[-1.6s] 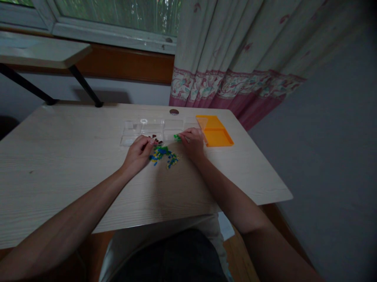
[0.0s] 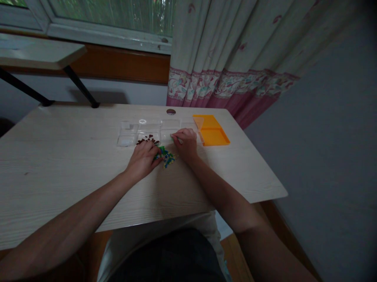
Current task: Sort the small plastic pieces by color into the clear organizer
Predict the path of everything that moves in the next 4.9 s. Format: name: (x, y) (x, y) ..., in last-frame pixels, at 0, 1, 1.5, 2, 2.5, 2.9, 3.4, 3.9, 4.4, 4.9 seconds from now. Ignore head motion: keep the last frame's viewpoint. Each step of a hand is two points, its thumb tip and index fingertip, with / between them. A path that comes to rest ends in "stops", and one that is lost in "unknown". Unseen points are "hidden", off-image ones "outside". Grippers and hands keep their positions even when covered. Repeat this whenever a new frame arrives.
small green plastic piece: hidden hidden (157, 144) (156, 145) (157, 146) (160, 144) (176, 136) hidden hidden hidden
left hand: (163, 158)/(160, 155) (162, 157)/(159, 157) (156, 146)/(156, 149) (154, 144)/(155, 149) (154, 144)/(155, 149) (153, 143)/(154, 148) (152, 145)/(154, 147) (154, 151)/(155, 149) (157, 158)/(155, 154) (159, 158)/(154, 155)
right hand: (172, 135)/(172, 137) (172, 135)/(172, 137) (163, 146)/(160, 143) (160, 149)/(156, 146) (159, 150)/(157, 149) (164, 146)/(161, 145) (177, 135)/(177, 135) (178, 134)/(177, 135) (172, 139)/(170, 140) (171, 139)/(170, 140)

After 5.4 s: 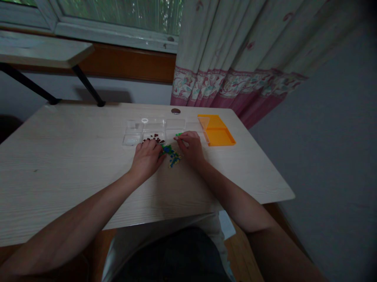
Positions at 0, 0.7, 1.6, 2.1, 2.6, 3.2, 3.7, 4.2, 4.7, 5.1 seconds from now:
left hand: (165, 156)/(160, 153) (166, 157)/(163, 152) (165, 153)/(163, 152) (162, 146)/(162, 150) stops
right hand: (176, 139)/(174, 139) (176, 138)/(174, 139) (175, 139)/(173, 140) (168, 150)/(163, 146) (168, 151)/(163, 149) (168, 149)/(163, 148) stops

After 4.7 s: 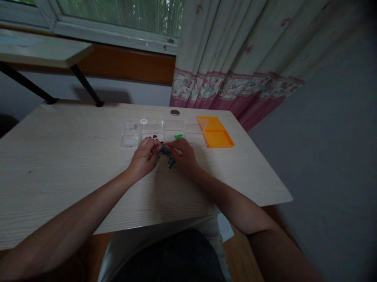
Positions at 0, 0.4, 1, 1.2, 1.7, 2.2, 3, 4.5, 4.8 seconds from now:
small green plastic piece: (163, 144) (163, 144) (172, 139) (178, 137) hidden hidden hidden hidden hidden
left hand: (160, 147)/(161, 149) (160, 147)/(161, 149) (158, 145)/(161, 146) (157, 144)/(160, 146) (156, 144)/(159, 144) (151, 151)/(154, 149) (155, 151)/(154, 151) (163, 149)/(159, 146) (162, 148)/(159, 146)
right hand: (167, 147)/(162, 145) (167, 149)/(163, 147) (175, 141)/(173, 141) (179, 137)/(179, 138) (178, 138)/(178, 139) (178, 139)/(176, 140) (175, 141)/(174, 141) (165, 153)/(162, 151) (165, 154)/(161, 153)

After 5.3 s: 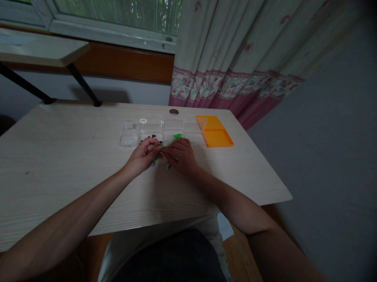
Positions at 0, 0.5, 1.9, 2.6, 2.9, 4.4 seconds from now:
small green plastic piece: (161, 150) (160, 148) (179, 136) hidden hidden hidden
left hand: (161, 149)/(159, 145) (161, 148)/(161, 145) (160, 161)/(154, 155) (158, 158)/(155, 156) (160, 160)/(156, 158) (159, 147)/(158, 153)
right hand: (163, 154)/(160, 153) (162, 152)/(161, 150) (182, 136)/(180, 136) (179, 136)/(178, 137) (178, 137)/(178, 138) (164, 152)/(158, 150)

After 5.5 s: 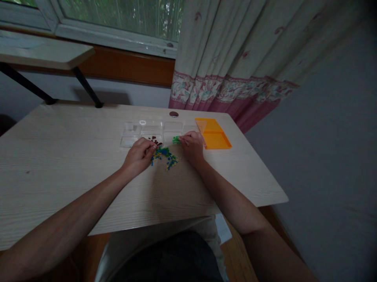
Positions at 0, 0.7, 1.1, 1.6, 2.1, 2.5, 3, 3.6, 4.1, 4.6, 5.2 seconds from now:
small green plastic piece: hidden hidden hidden hidden (161, 147) (161, 148) (161, 149) (178, 138) hidden hidden hidden
left hand: (156, 147)/(157, 148) (160, 161)/(158, 156) (165, 161)/(166, 155) (165, 161)/(165, 158) (159, 148)/(159, 152) (159, 147)/(158, 153) (159, 147)/(158, 153) (155, 147)/(158, 147) (155, 147)/(158, 147) (157, 154)/(160, 148) (159, 155)/(160, 151)
right hand: (179, 138)/(179, 138) (176, 141)/(174, 142) (172, 143)/(171, 144) (172, 143)/(171, 144) (170, 147)/(167, 145) (163, 154)/(159, 150) (163, 153)/(160, 151) (180, 137)/(180, 137) (180, 137)/(179, 137) (179, 137)/(178, 138) (177, 139)/(175, 140)

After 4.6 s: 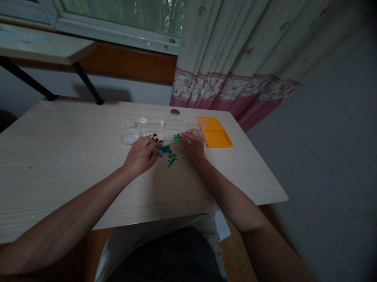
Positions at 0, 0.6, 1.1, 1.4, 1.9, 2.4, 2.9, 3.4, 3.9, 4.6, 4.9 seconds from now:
small green plastic piece: hidden hidden hidden hidden (161, 146) (160, 144) (159, 149) (181, 136) hidden hidden hidden
left hand: (157, 151)/(161, 146) (160, 153)/(161, 149) (161, 153)/(161, 149) (161, 154)/(159, 151) (160, 149)/(159, 149) (161, 143)/(158, 141) (161, 145)/(160, 143) (155, 142)/(158, 140) (158, 150)/(163, 144) (166, 157)/(169, 150) (166, 157)/(168, 149)
right hand: (180, 135)/(179, 136) (178, 137)/(176, 138) (176, 138)/(175, 139) (176, 138)/(174, 139) (174, 140)/(172, 141) (163, 149)/(160, 144) (162, 151)/(161, 150) (181, 135)/(181, 135) (180, 136)/(179, 135) (177, 136)/(176, 137) (177, 136)/(176, 137)

